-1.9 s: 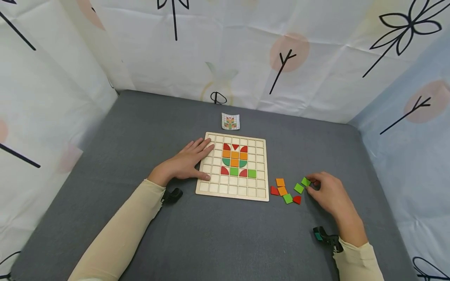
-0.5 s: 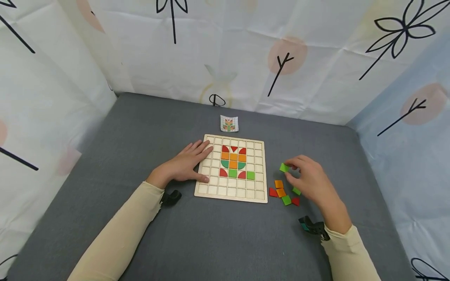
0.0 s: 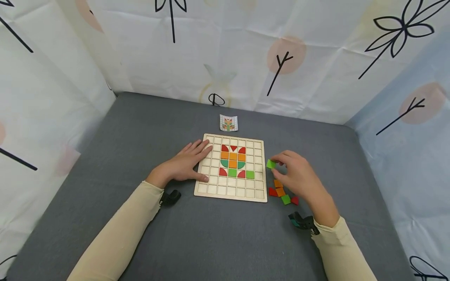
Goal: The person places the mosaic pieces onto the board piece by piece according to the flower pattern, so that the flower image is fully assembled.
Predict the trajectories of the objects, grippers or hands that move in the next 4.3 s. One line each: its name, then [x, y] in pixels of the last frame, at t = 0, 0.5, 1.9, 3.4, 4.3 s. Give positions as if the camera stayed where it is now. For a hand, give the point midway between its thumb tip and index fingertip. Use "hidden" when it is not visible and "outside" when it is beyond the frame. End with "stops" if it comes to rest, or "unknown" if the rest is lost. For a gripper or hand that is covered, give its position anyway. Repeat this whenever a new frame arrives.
green square tile: [271, 164] [256, 166] [222, 168] [214, 170] [214, 171]
right hand: [272, 168] [256, 169] [222, 171] [216, 171] [246, 169]

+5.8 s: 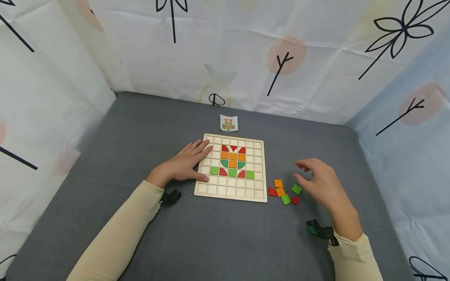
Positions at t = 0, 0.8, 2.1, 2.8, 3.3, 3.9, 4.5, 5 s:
green square tile: [297, 189] [296, 189] [298, 186] [286, 177] [276, 173] [257, 172] [237, 177] [232, 180]
right hand: [296, 172] [298, 185] [296, 190] [285, 181] [274, 177] [255, 176] [235, 181] [230, 183]

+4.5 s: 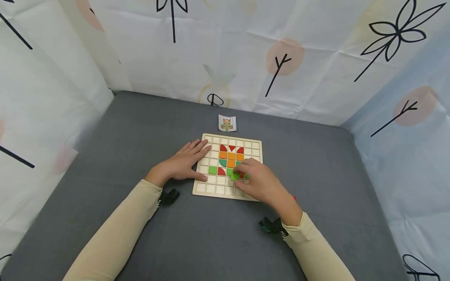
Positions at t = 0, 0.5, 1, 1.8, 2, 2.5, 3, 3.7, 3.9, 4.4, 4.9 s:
orange square tile: [276, 182] [276, 182] [276, 182] [276, 182] [276, 182] [276, 182] [276, 181] [276, 181] [276, 180] [276, 178] [274, 174]
right hand: [233, 181] [229, 182] [254, 167] [231, 184] [246, 174] [269, 176] [273, 182] [274, 182] [274, 182] [274, 181] [274, 178]

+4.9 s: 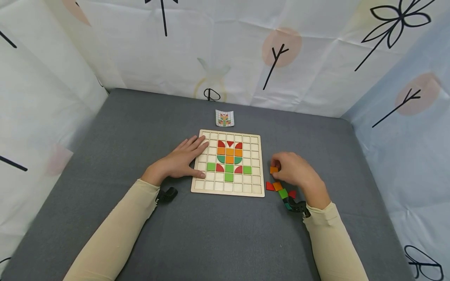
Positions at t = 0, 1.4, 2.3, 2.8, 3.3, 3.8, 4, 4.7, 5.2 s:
orange square tile: [274, 169] [241, 175] [238, 177] stops
right hand: [273, 174] [238, 178] [240, 178] [253, 168] [265, 174] [270, 185] [269, 187] [269, 189] [267, 190]

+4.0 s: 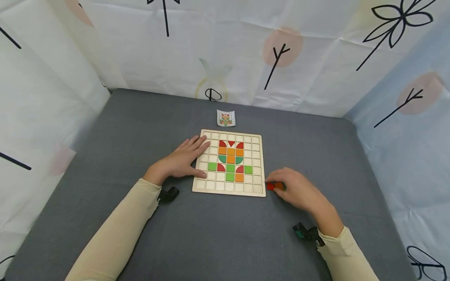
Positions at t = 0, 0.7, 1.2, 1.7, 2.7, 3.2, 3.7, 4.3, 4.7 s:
red quarter-circle tile: [271, 187] [271, 187] [270, 186] [267, 183] [249, 179] stops
right hand: [270, 187] [270, 189] [268, 190] [265, 186] [247, 183] stops

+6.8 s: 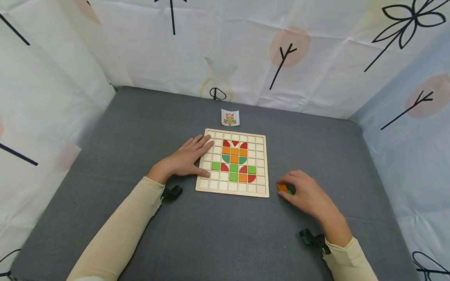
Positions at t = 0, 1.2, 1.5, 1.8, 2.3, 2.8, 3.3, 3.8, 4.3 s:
orange square tile: [283, 187] [282, 187] [281, 185] [280, 183] [273, 178] [266, 175] [259, 172] [252, 170] [246, 170]
right hand: [279, 190] [279, 189] [279, 188] [278, 186] [270, 181] [263, 179] [256, 176] [250, 174] [244, 173]

